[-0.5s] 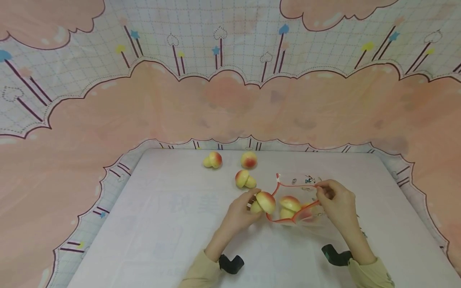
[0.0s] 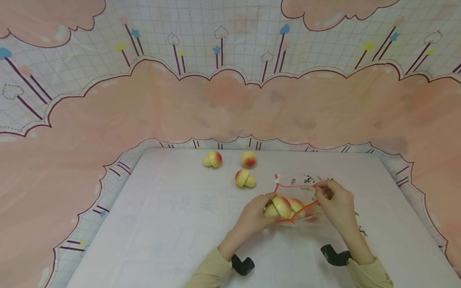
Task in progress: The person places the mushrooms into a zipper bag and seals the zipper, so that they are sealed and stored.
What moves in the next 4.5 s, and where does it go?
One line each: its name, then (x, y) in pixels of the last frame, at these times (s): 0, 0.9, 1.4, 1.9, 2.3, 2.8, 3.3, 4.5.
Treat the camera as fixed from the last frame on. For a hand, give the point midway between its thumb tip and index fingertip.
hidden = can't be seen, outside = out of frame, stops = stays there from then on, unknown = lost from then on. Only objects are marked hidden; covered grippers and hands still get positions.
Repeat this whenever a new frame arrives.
yellow and red toy mushroom: (278, 208) (294, 199) (292, 198) (293, 199) (292, 203) (294, 205) (301, 200) (297, 200)
left hand: (273, 205) (285, 200) (282, 195) (269, 193) (263, 200) (265, 201) (273, 190) (255, 192)
right hand: (312, 188) (312, 187) (316, 184) (318, 183) (318, 182) (319, 183) (322, 182) (322, 178)

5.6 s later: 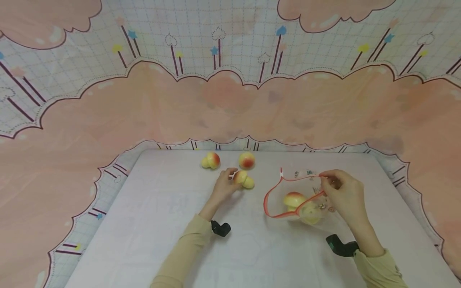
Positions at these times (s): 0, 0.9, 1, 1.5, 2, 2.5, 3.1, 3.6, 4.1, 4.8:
yellow and red toy mushroom: (243, 180) (244, 180) (244, 181) (246, 183) (248, 185) (256, 188) (267, 187) (284, 189) (294, 190) (303, 194)
left hand: (235, 177) (238, 178) (238, 178) (237, 182) (240, 183) (246, 186) (257, 184) (275, 186) (288, 189) (293, 192)

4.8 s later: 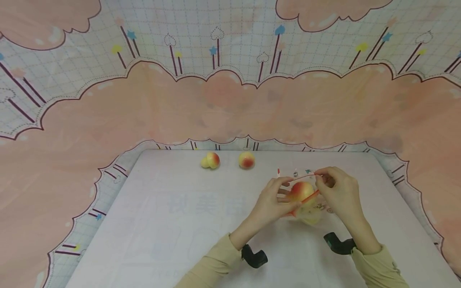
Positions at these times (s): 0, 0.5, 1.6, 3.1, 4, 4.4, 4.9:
clear zipper bag with red rim: (303, 199) (302, 200) (297, 201) (293, 204) stops
left hand: (293, 192) (287, 191) (255, 183) (237, 164) (243, 157) stops
right hand: (312, 176) (312, 176) (309, 178) (300, 182) stops

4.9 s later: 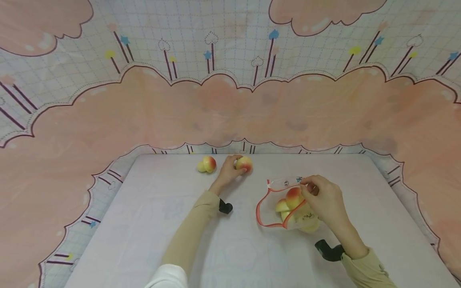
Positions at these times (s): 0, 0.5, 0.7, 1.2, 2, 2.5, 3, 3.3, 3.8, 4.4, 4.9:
yellow and red toy mushroom: (243, 165) (246, 168) (246, 171) (247, 180) (261, 195) (271, 205) (281, 208) (287, 208) (294, 214) (304, 222) (305, 224)
left hand: (240, 163) (241, 167) (241, 169) (240, 178) (253, 194) (263, 204) (276, 209) (281, 210) (287, 210) (290, 211) (277, 204)

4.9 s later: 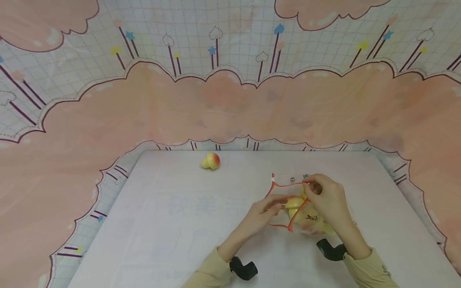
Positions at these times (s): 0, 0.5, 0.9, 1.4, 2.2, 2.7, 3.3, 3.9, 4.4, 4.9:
left hand: (281, 201) (264, 195) (253, 191) (237, 179) (214, 163) (205, 159) (203, 153) (207, 156) (207, 157) (206, 160)

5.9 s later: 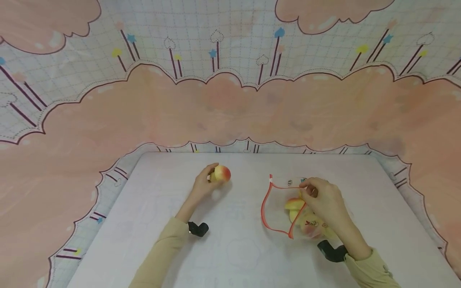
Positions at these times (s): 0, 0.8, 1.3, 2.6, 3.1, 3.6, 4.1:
yellow and red toy mushroom: (220, 174) (246, 193) (263, 201) (291, 210) (290, 215) (290, 218) (289, 221)
left hand: (216, 173) (242, 191) (259, 199) (291, 210) (290, 213) (287, 211) (280, 205)

